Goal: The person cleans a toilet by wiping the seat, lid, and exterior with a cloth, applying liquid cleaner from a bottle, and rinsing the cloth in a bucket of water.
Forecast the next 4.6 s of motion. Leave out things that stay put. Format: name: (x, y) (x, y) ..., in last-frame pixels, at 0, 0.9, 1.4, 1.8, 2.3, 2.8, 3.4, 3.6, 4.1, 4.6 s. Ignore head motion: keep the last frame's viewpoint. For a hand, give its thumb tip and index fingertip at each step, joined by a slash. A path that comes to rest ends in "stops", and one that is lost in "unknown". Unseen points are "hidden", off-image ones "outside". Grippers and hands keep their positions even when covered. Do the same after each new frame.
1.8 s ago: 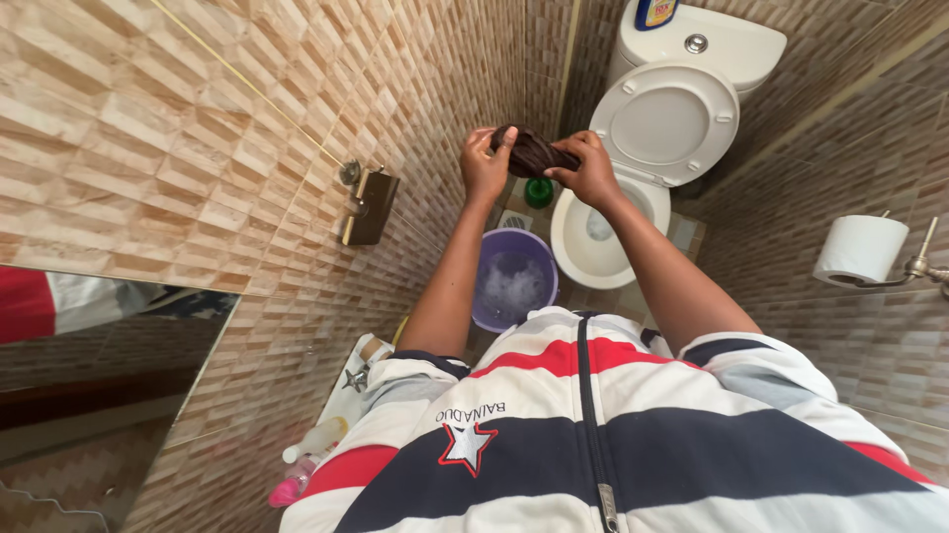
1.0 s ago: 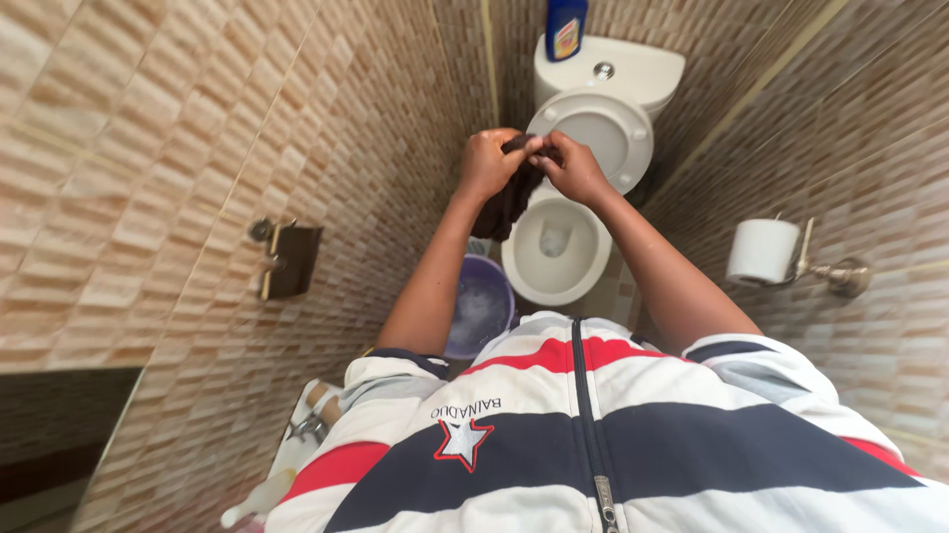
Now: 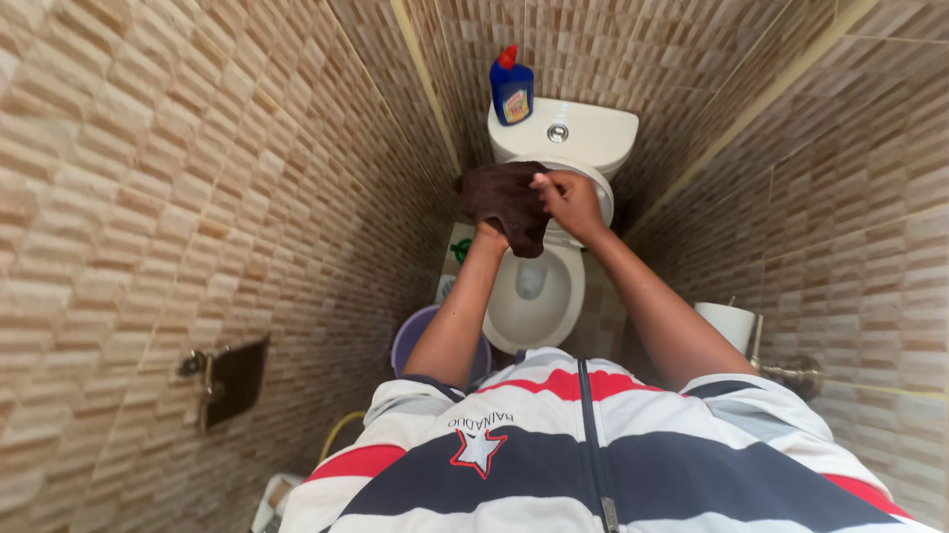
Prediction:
dark brown cloth: (507, 203) (470, 164) (485, 112) (504, 147) (490, 139) (461, 127) (444, 133) (471, 156) stops
blue toilet cleaner bottle with red cap: (512, 89) (514, 111) (512, 85) (518, 107) (527, 105) (503, 100) outside outside hidden hidden
left hand: (524, 193)/(514, 177) (490, 147)/(491, 142) (515, 96)/(507, 93) (512, 119)/(500, 113) (512, 118)/(495, 102) (484, 107)/(479, 111) (457, 103)/(456, 108) (482, 139)/(481, 142) (488, 152)/(486, 153) (485, 134)/(477, 135)
right hand: (538, 178)/(534, 187) (514, 84)/(507, 75) (504, 75)/(514, 60) (514, 70)/(530, 42) (513, 87)/(530, 52) (508, 121)/(517, 94) outside outside outside unknown

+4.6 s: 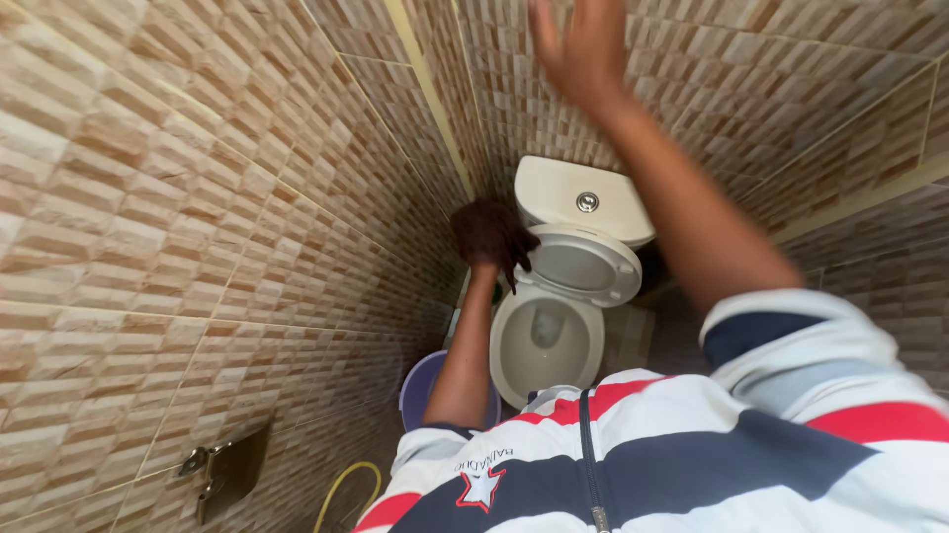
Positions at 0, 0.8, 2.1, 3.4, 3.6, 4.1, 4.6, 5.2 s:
dark brown cloth: (494, 237) (541, 180) (547, 165) (545, 196) (589, 212) (643, 210) (579, 213) (488, 297)
white toilet lid: (572, 266) (573, 250) (576, 255) (582, 257) (574, 259) (574, 259) (581, 265) (552, 320)
left hand: (507, 214)/(499, 212) (567, 205)/(556, 195) (611, 163)/(572, 150) (564, 173)/(519, 185) (626, 200)/(571, 214) (662, 228)/(662, 221) (569, 223)/(570, 225) (477, 280)/(485, 268)

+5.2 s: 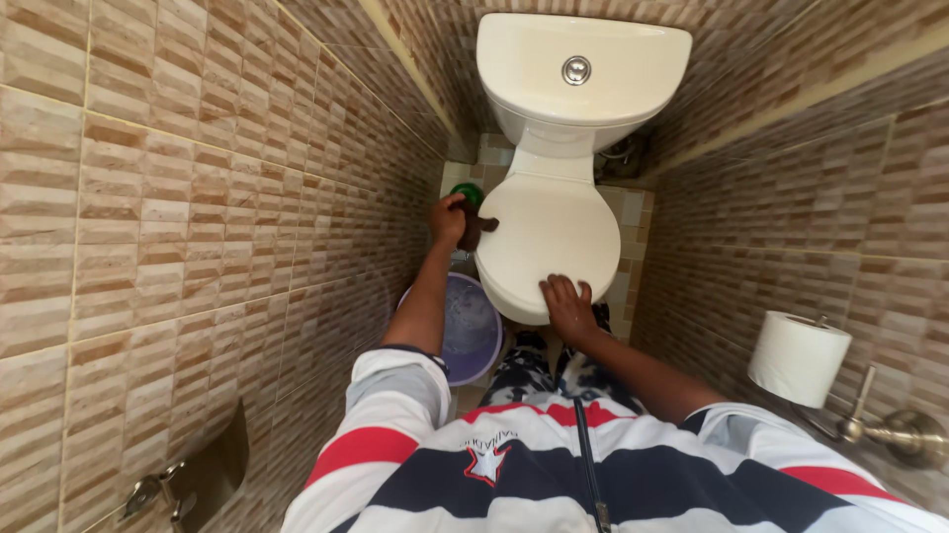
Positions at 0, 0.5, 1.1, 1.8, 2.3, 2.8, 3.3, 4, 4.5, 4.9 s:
dark brown cloth: (472, 225) (484, 237) (500, 111) (489, 144) (527, 150) (517, 122) (552, 158) (539, 144) (641, 140) (665, 135)
left hand: (457, 207)/(464, 192) (467, 231)/(470, 214) (503, 137)/(482, 102) (475, 90)/(484, 90) (493, 122)/(512, 112) (515, 121)/(494, 112) (529, 130)/(540, 118) (514, 121)/(523, 106) (622, 144)/(639, 140) (639, 131)/(647, 140)
right hand: (557, 308)/(545, 281) (545, 339)/(533, 303) (534, 108)/(534, 73) (533, 85)/(532, 50) (533, 73)/(529, 42) (544, 69)/(531, 52) (542, 73)/(529, 59) (549, 78)/(539, 59) (552, 85)/(543, 66) (553, 84)/(547, 64)

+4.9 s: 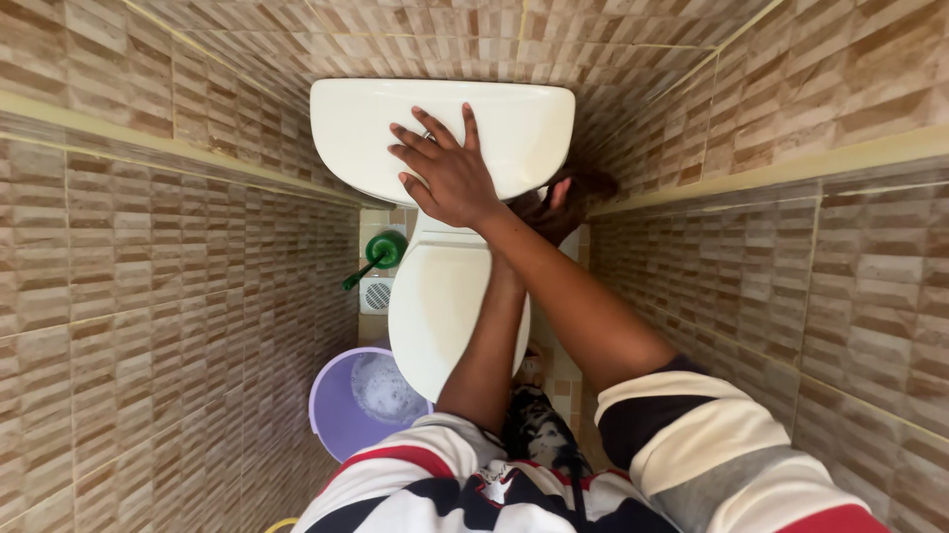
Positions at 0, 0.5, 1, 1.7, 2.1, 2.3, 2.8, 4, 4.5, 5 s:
dark brown cloth: (574, 195) (574, 166) (411, 247) (426, 242) (415, 248) (416, 239) (465, 244) (489, 255) (412, 249) (487, 256)
left hand: (543, 195)/(557, 199) (546, 184)/(560, 193) (373, 238)/(405, 234) (429, 229)/(418, 225) (413, 238)/(410, 238) (429, 232)/(421, 233) (489, 218)/(494, 219) (502, 247)/(502, 257) (421, 268)/(404, 254) (494, 297)/(501, 268)

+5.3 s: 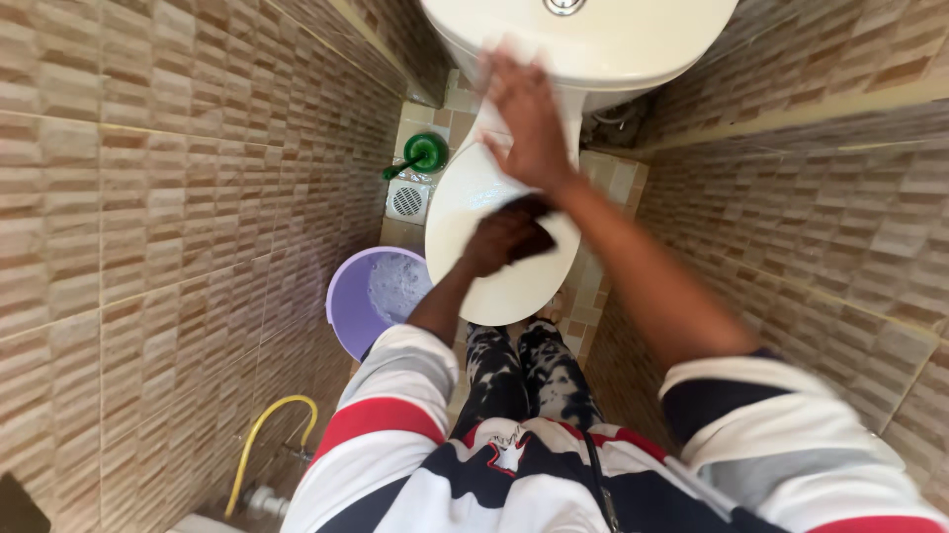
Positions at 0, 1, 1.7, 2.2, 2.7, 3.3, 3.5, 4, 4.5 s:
dark brown cloth: (522, 227) (450, 224) (523, 287) (462, 300) (449, 319) (457, 252) (461, 203) (493, 139) (537, 17)
white toilet lid: (501, 234) (501, 234) (501, 234) (501, 234) (509, 249) (522, 218) (526, 182) (542, 139) (547, 108)
left hand: (508, 256)/(525, 228) (459, 276)/(462, 239) (523, 337)/(545, 324) (447, 324)/(462, 295) (447, 340)/(431, 310) (458, 270)/(454, 241) (466, 225)/(461, 183) (503, 155)/(479, 92) (537, 45)/outside
right hand: (481, 128)/(479, 88) (531, 255)/(538, 248) (562, 291)/(560, 282) (517, 316)/(514, 321) (529, 329)/(524, 333) (576, 271)/(591, 275) (599, 236)/(605, 230) (614, 178)/(611, 151) (644, 132)/(621, 125)

